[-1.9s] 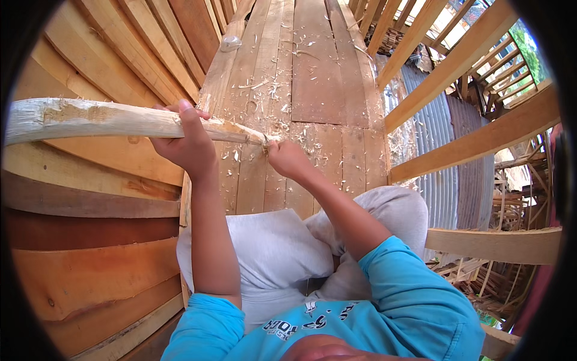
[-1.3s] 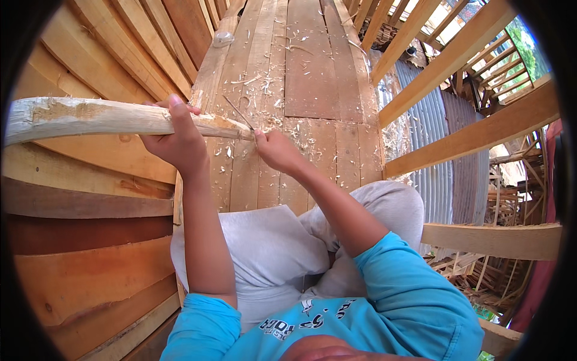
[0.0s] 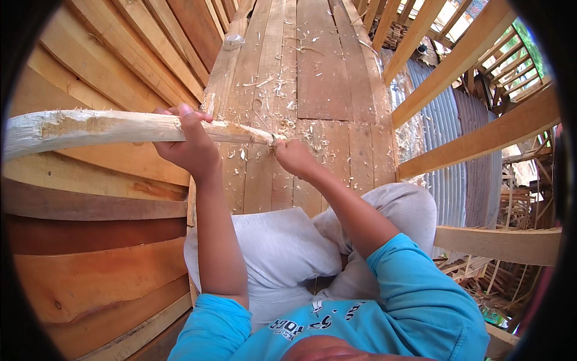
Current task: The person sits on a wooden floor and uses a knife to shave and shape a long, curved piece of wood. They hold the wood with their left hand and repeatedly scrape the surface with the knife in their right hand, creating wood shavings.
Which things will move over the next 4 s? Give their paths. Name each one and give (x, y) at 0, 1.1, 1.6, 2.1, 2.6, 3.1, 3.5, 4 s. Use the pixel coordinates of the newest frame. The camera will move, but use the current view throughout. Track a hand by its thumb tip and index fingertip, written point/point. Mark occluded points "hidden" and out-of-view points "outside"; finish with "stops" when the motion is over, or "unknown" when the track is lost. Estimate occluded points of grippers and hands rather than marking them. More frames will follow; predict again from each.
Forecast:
long curved piece of wood: (144, 127) (147, 125) (144, 128) (147, 124) (152, 117) (144, 128) (150, 120) (144, 128)
knife with dark handle: (272, 137) (275, 137) (247, 127) (269, 128) (287, 137) (257, 128) (280, 130) (262, 130)
left hand: (184, 105)/(180, 114) (186, 100)/(184, 110) (182, 105)/(179, 117) (188, 101)/(187, 114) (196, 95)/(192, 106) (183, 104)/(179, 114) (189, 101)/(182, 110) (186, 106)/(172, 108)
right hand: (277, 138)/(285, 157) (280, 140)/(287, 156) (263, 139)/(275, 162) (279, 138)/(286, 157) (291, 138)/(297, 155) (267, 138)/(272, 158) (287, 137)/(294, 152) (272, 141)/(279, 154)

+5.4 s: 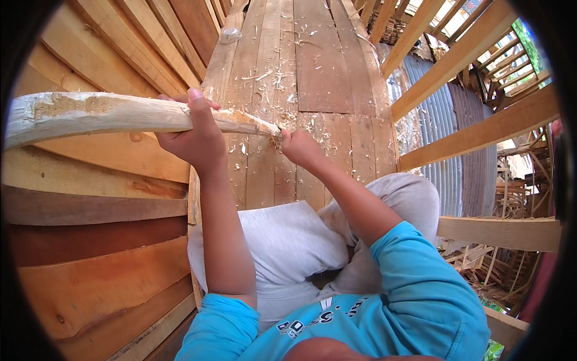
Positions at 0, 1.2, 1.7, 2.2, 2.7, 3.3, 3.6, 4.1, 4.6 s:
long curved piece of wood: (147, 115) (152, 116) (155, 118) (154, 119) (156, 117) (163, 111) (166, 105) (159, 108) (146, 112)
knife with dark handle: (279, 128) (277, 116) (283, 127) (278, 124) (290, 135) (293, 130) (299, 125) (293, 126) (285, 144)
left hand: (196, 89)/(191, 102) (194, 94)/(181, 103) (191, 93)/(174, 99) (193, 93)/(177, 102) (195, 94)/(180, 102) (209, 89)/(185, 95) (218, 86)/(193, 87) (212, 85)/(189, 90) (206, 111)/(187, 110)
right hand: (284, 133)/(292, 145) (285, 126)/(290, 148) (283, 125)/(300, 141) (282, 124)/(298, 144) (283, 126)/(302, 140) (295, 128)/(314, 141) (300, 122)/(319, 137) (293, 120)/(304, 137) (278, 138)/(298, 145)

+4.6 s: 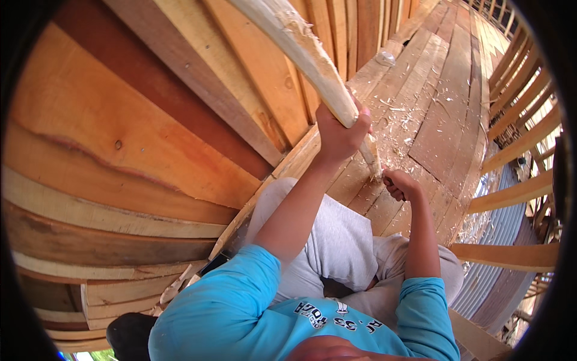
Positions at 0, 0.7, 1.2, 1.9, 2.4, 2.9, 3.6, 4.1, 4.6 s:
long curved piece of wood: (325, 79) (394, 39) (403, 25) (364, 70) (314, 79) (312, 110) (308, 104) stops
knife with dark handle: (384, 174) hidden hidden (388, 183) (394, 169) (389, 151) (373, 172) (376, 183) (410, 158)
left hand: (365, 110)/(354, 100) (403, 124)/(391, 101) (410, 119)/(396, 102) (388, 123)/(374, 97) (359, 118)/(351, 114) (350, 123)/(340, 113) (339, 107)/(326, 99) (342, 107)/(332, 100) (345, 113)/(337, 103)
right hand: (382, 166)/(393, 182) (388, 178)/(396, 191) (389, 180)/(397, 194) (387, 181)/(393, 197) (393, 178)/(395, 180) (392, 162)/(392, 166) (377, 177)/(371, 195) (376, 177)/(381, 192) (399, 163)/(401, 180)

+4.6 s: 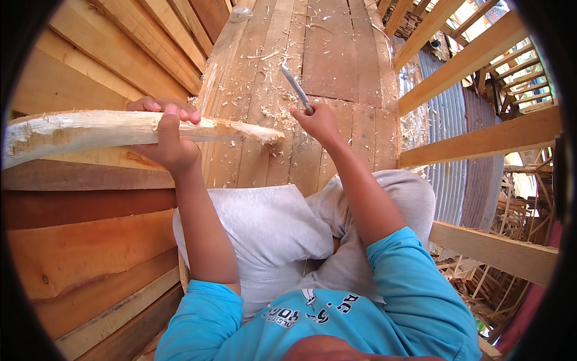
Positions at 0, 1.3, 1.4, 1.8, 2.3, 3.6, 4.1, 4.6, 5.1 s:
long curved piece of wood: (129, 127) (127, 117) (126, 121) (126, 124) (127, 117) (120, 114) (116, 112) (123, 109) (132, 101)
knife with dark handle: (302, 96) (264, 126) (247, 123) (242, 123) (251, 121) (244, 118) (251, 118) (253, 122) (253, 117)
left hand: (172, 109)/(157, 105) (162, 95)/(160, 100) (160, 100)/(159, 104) (159, 100)/(157, 106) (167, 99)/(162, 105) (170, 99)/(164, 103) (170, 100)/(165, 103) (168, 90)/(152, 94) (188, 84)/(162, 84)
right hand: (293, 108)/(305, 122) (275, 126)/(278, 143) (270, 128)/(275, 143) (268, 123)/(274, 139) (268, 130)/(275, 139) (266, 127)/(271, 137) (274, 126)/(279, 138) (269, 122)/(271, 144) (265, 124)/(268, 141)

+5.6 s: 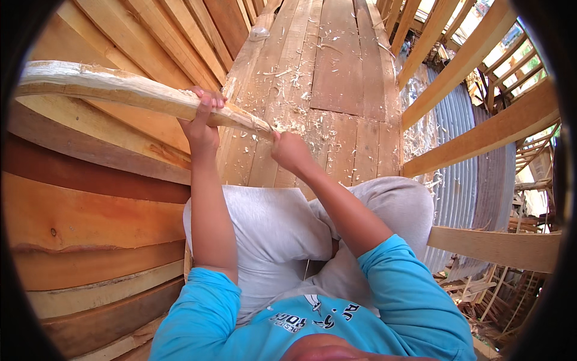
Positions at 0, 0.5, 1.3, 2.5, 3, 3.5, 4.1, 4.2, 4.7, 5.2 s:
long curved piece of wood: (162, 97) (167, 98) (153, 99) (143, 109) (122, 116) (145, 107) (176, 98) stops
knife with dark handle: (272, 130) (278, 132) (278, 127) (281, 131) (318, 105) (288, 129) (286, 129) (281, 125) (275, 125) (293, 109)
left hand: (207, 99)/(201, 96) (210, 92)/(201, 93) (214, 89)/(201, 92) (218, 88)/(201, 89) (223, 89)/(208, 93) (220, 92)/(206, 97) (215, 92)/(201, 96) (214, 93)/(201, 97) (213, 96)/(200, 100) (218, 99)/(204, 104)
right hand: (273, 135)/(279, 148) (281, 139)/(287, 146) (284, 132)/(295, 134) (284, 140)/(292, 140) (327, 118)/(331, 120) (296, 138)/(293, 142) (293, 139)/(290, 141) (290, 135)/(287, 141) (284, 130)/(289, 142) (293, 108)/(307, 122)

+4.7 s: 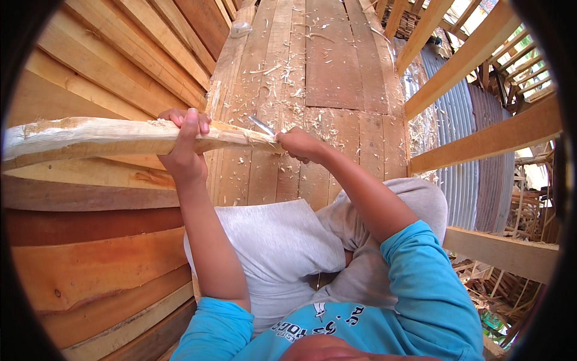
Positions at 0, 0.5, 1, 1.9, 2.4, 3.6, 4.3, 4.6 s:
long curved piece of wood: (146, 136) (148, 136) (142, 136) (142, 155) (141, 155) (67, 337) stops
knife with dark handle: (270, 132) (290, 114) (312, 100) (314, 124) stops
left hand: (193, 114)/(179, 121) (200, 118)/(185, 126) (203, 120)/(188, 124) (209, 158)/(194, 154) (210, 156)/(192, 154) (212, 197)/(171, 145) (133, 310)/(132, 295) (155, 286)/(158, 293)
right hand: (280, 135)/(287, 147) (289, 110)/(307, 125) (317, 111)/(319, 110) (293, 140)/(286, 131) (294, 146)/(293, 146) (321, 70)/(319, 59) (154, 315)/(144, 317) (178, 311)/(171, 313)

